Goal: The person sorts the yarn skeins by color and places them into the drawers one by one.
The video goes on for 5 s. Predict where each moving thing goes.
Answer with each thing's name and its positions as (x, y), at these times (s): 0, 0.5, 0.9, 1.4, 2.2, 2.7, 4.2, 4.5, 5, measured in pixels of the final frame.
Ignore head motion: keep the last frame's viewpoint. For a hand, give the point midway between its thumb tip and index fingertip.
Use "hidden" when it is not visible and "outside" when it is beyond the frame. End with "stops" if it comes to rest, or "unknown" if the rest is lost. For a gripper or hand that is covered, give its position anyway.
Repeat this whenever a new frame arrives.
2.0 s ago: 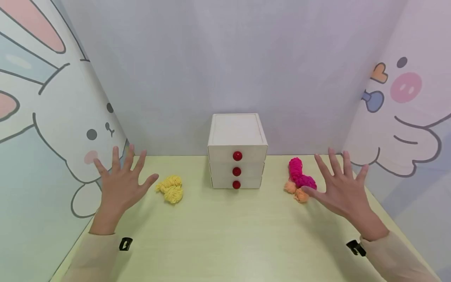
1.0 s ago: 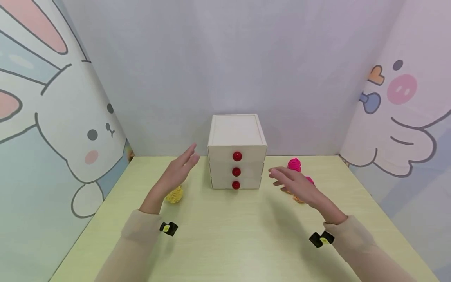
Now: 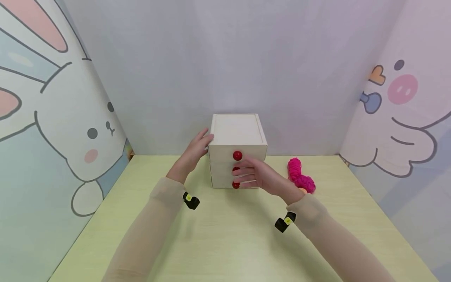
white drawer with red knob: (237, 154) (237, 154) (237, 154) (237, 153) (237, 158) (238, 164) (240, 180) stops
right hand: (238, 164) (235, 160) (233, 156) (233, 156) (234, 162) (235, 168) (236, 188) stops

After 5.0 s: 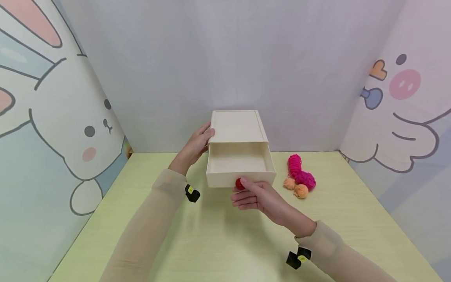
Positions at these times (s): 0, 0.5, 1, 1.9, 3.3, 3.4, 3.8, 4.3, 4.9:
larger orange yarn ball: (301, 191) (301, 191) (301, 191) (301, 191) (302, 190) (301, 186) (293, 164) (265, 150) (236, 154)
right hand: (237, 188) (252, 202) (293, 197) (304, 193) (302, 194) (301, 190) (292, 168) (264, 152) (233, 157)

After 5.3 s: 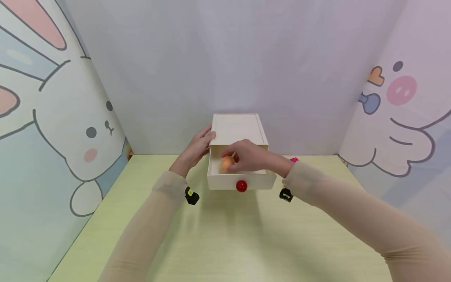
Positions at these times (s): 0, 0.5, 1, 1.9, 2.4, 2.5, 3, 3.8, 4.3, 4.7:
right hand: (226, 165) (220, 168) (219, 169) (269, 152) (287, 165) (288, 168) (289, 182) (288, 191) (288, 192) (290, 183)

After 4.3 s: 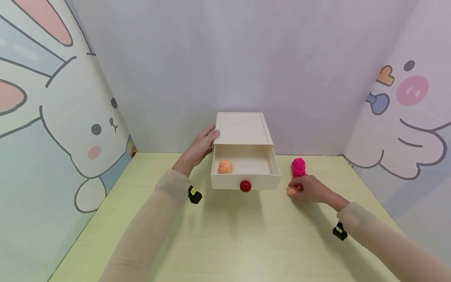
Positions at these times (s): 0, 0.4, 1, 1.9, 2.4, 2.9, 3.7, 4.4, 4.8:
smaller orange yarn ball: (293, 190) (295, 181) (291, 158) (260, 157) (252, 163) (252, 166) (256, 167) stops
right hand: (292, 193) (294, 184) (288, 161) (259, 159) (251, 166) (249, 169) (254, 161) (286, 160) (281, 183)

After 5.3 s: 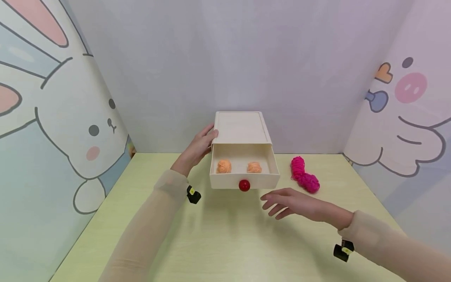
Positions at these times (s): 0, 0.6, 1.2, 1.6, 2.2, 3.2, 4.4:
white drawer with red knob: (245, 182) (244, 182) (244, 179) (243, 172) (243, 161) (241, 154) (242, 152)
right hand: (266, 201) (243, 193) (239, 186) (239, 180) (238, 167) (237, 159) (240, 157)

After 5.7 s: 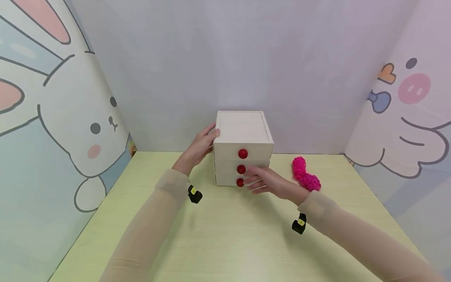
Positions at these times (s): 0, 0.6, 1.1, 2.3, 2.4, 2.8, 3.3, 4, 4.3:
white drawer with red knob: (241, 168) (241, 168) (241, 168) (241, 173) (241, 173) (242, 177) (243, 181) (243, 187) (243, 190)
right hand: (247, 175) (240, 174) (238, 172) (238, 179) (238, 181) (239, 184) (240, 189) (240, 198) (240, 200)

